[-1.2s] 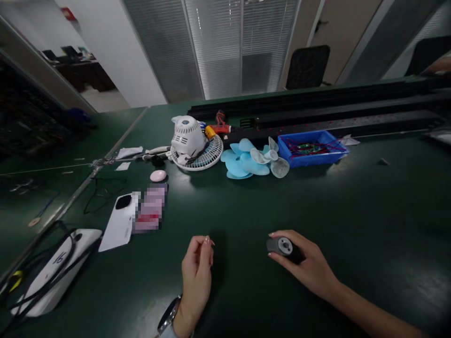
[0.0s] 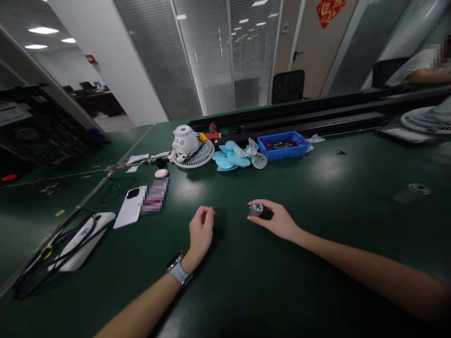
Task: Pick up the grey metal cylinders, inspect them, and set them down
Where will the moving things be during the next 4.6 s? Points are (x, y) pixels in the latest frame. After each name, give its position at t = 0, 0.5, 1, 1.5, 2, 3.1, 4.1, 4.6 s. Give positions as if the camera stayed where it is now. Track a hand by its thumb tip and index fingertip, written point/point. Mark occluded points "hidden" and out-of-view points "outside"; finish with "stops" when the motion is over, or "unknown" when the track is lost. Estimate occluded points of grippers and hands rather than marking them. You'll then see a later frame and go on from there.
grey metal cylinder: (255, 210) (244, 208) (242, 209) (243, 211) (314, 175) hidden (308, 176) (313, 173)
small dark metal insert: (258, 207) hidden hidden hidden (238, 264) stops
left hand: (213, 206)/(214, 214) (242, 213)/(242, 203) (235, 205)/(236, 199) (236, 218)/(236, 213) (228, 210)/(230, 210) (202, 203)/(208, 207) (205, 197)/(211, 208) (208, 201)/(213, 210)
right hand: (251, 217)/(249, 203) (238, 220)/(235, 206) (238, 221)/(236, 205) (239, 222)/(236, 206) (305, 175)/(309, 170) (293, 181)/(291, 178) (314, 165)/(311, 162) (303, 173)/(312, 165)

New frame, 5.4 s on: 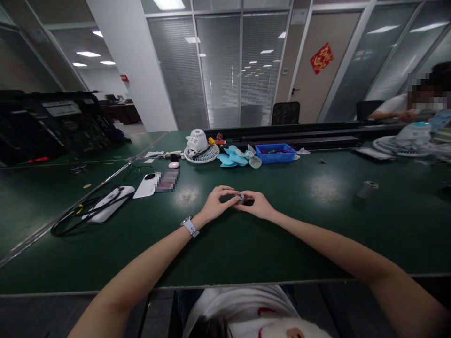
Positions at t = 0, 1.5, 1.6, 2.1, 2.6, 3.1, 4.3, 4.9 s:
grey metal cylinder: (240, 198) (290, 171) (301, 172) (300, 175) (300, 175) (300, 175) (300, 171) (239, 195)
left hand: (237, 198)/(239, 193) (218, 189)/(218, 187) (217, 188)/(212, 184) (209, 187)/(192, 180) (211, 189)/(193, 181) (212, 190)/(197, 182) (252, 234)/(248, 230) (271, 285)/(256, 275)
right hand: (237, 208)/(235, 197) (283, 173)/(287, 169) (293, 172)/(299, 171) (260, 179)/(262, 172) (263, 175)/(261, 173) (303, 165)/(301, 164) (291, 172)/(298, 168) (236, 202)/(236, 191)

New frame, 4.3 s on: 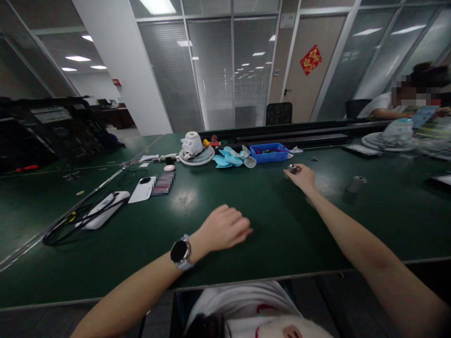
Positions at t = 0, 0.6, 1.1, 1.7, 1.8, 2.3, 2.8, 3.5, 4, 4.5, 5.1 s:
grey metal cylinder: (292, 169) (234, 194) (237, 191) (235, 195) (235, 194) (246, 186) (284, 172) stops
left hand: (247, 232)/(243, 229) (267, 281)/(252, 272) (244, 206)/(245, 202) (232, 185)/(228, 181) (227, 189)/(221, 186) (226, 199)/(224, 192) (227, 196)/(227, 195) (265, 263)/(252, 256) (264, 261)/(251, 255) (228, 202)/(220, 208) (220, 197)/(214, 205)
right hand: (285, 171)/(291, 167) (231, 202)/(231, 191) (233, 202)/(233, 193) (232, 202)/(233, 193) (232, 202)/(233, 193) (241, 190)/(243, 183) (278, 174)/(285, 171) (279, 175)/(291, 166) (227, 203)/(228, 197) (246, 180)/(245, 179) (285, 165)/(285, 166)

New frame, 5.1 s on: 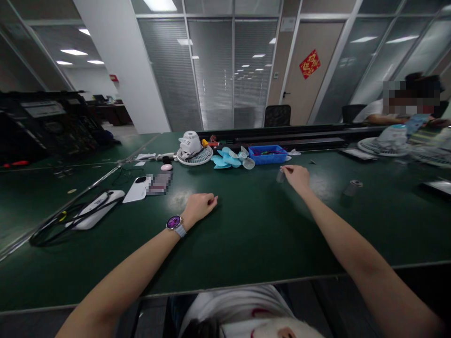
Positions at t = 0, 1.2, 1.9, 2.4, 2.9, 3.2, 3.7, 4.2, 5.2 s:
grey metal cylinder: (280, 176) (232, 195) (232, 197) (232, 195) (286, 173) stops
left hand: (218, 198)/(212, 206) (225, 192)/(225, 188) (224, 186)/(217, 180) (223, 205)/(219, 196) (214, 191)/(215, 197) (205, 187)/(207, 195) (206, 187)/(208, 197) (206, 188)/(206, 193) (207, 190)/(205, 192)
right hand: (283, 167)/(283, 168) (228, 204)/(228, 193) (227, 204)/(228, 193) (229, 201)/(229, 192) (280, 173)/(287, 171) (260, 174)/(264, 163) (240, 186)/(236, 185) (283, 166)/(284, 166) (277, 175)/(282, 171)

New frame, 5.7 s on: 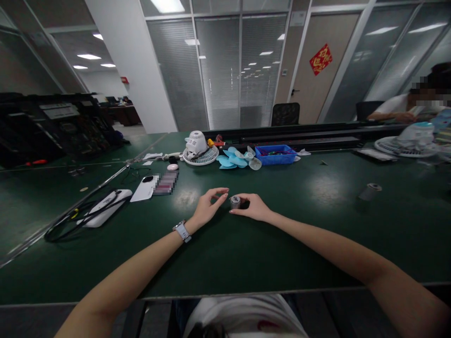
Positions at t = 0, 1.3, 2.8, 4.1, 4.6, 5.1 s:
grey metal cylinder: (235, 203) (281, 173) (286, 179) (305, 174) (304, 175) (235, 205)
left hand: (225, 196)/(227, 191) (216, 191)/(219, 189) (209, 188)/(214, 191) (211, 188)/(215, 193) (210, 188)/(215, 193) (227, 200)/(229, 193)
right hand: (231, 214)/(229, 202) (274, 175)/(279, 172) (283, 164)/(283, 165) (294, 174)/(303, 169) (297, 176)/(305, 171) (230, 217)/(231, 203)

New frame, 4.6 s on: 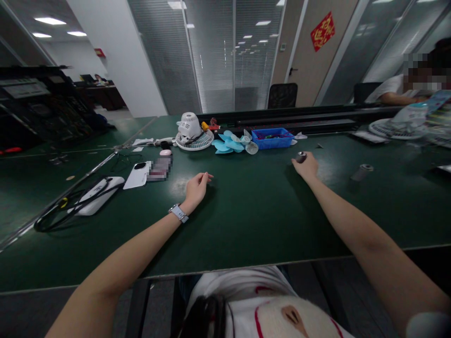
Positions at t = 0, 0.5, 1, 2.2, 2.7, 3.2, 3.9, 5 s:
grey metal cylinder: (300, 158) (233, 189) (232, 188) (301, 161) stops
left hand: (207, 173)/(211, 178) (225, 184)/(226, 178) (227, 176)/(225, 163) (210, 176)/(210, 175) (211, 177)/(211, 179) stops
right hand: (293, 160)/(301, 154) (228, 200)/(228, 187) (228, 200)/(231, 187) (287, 161)/(304, 146) (223, 196)/(223, 194) (308, 150)/(308, 151) (304, 153)/(305, 153) (294, 161)/(302, 160)

